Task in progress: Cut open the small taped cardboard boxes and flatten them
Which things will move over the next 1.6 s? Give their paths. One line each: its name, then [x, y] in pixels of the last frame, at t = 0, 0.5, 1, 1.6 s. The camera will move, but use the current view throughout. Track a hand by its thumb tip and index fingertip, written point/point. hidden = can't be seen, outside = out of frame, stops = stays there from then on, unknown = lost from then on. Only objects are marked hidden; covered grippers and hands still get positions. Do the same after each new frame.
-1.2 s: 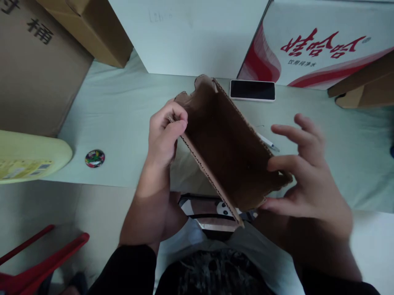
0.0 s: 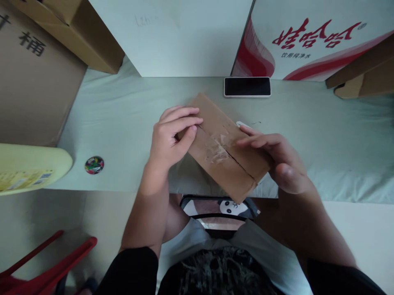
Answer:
small taped cardboard box: [222, 149] [214, 126] [243, 106] [232, 128]
left hand: [196, 124]/[204, 124] [160, 119]/[172, 103] [203, 123]/[206, 141] [222, 136]/[227, 121]
right hand: [274, 172]/[250, 149] [274, 139]/[261, 109] [264, 155]/[267, 113] [266, 141]/[251, 129]

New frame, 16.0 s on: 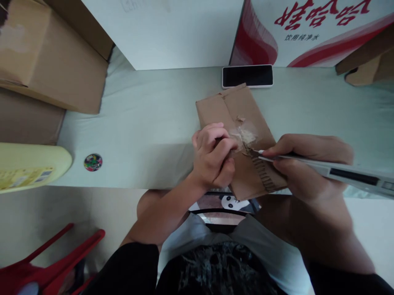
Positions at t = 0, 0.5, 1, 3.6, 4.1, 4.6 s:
white utility knife: hidden [333, 165] [320, 174] [323, 162] stops
left hand: [232, 159]/[236, 150] [230, 158]/[235, 150] [232, 147]/[227, 143] [228, 146]/[231, 144] [226, 150]/[234, 143] [236, 141]/[235, 136]

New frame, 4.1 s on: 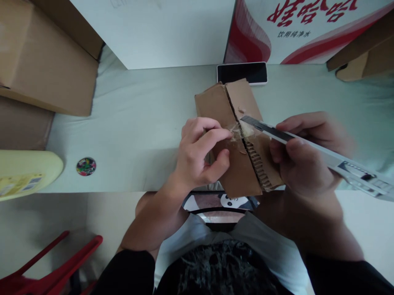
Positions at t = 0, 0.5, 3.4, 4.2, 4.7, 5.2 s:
white utility knife: [320, 156] [320, 155] [297, 172] [286, 182] [288, 180] [332, 116]
left hand: [224, 148]/[232, 140] [233, 139]/[232, 133] [221, 164]/[214, 160] [238, 230]/[246, 250] [271, 271]/[274, 285] [256, 186]/[259, 178]
right hand: [283, 142]/[271, 137] [285, 141]/[275, 135] [246, 171]/[247, 158] [240, 170]/[237, 163] [238, 170]/[237, 164] [326, 103]/[344, 91]

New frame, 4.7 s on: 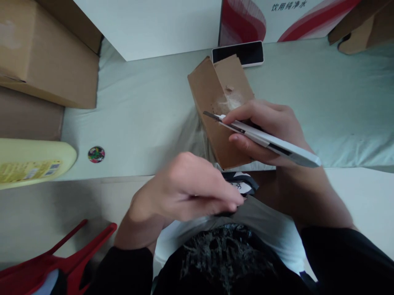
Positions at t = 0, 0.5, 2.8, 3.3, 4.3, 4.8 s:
small taped cardboard box: [225, 108] [228, 106] [227, 142] [233, 139] [202, 97] [203, 96]
white utility knife: [266, 140] [319, 85] hidden hidden hidden hidden
left hand: [243, 208]/[246, 220] [245, 158]/[247, 149] [177, 98]/[192, 110] [193, 129]/[187, 107] [158, 84]/[166, 84] [152, 80]/[169, 84]
right hand: [223, 137]/[222, 131] [313, 72]/[330, 57] [293, 83]/[288, 96] [309, 77]/[289, 88] [238, 110]/[251, 82] [243, 105]/[256, 90]

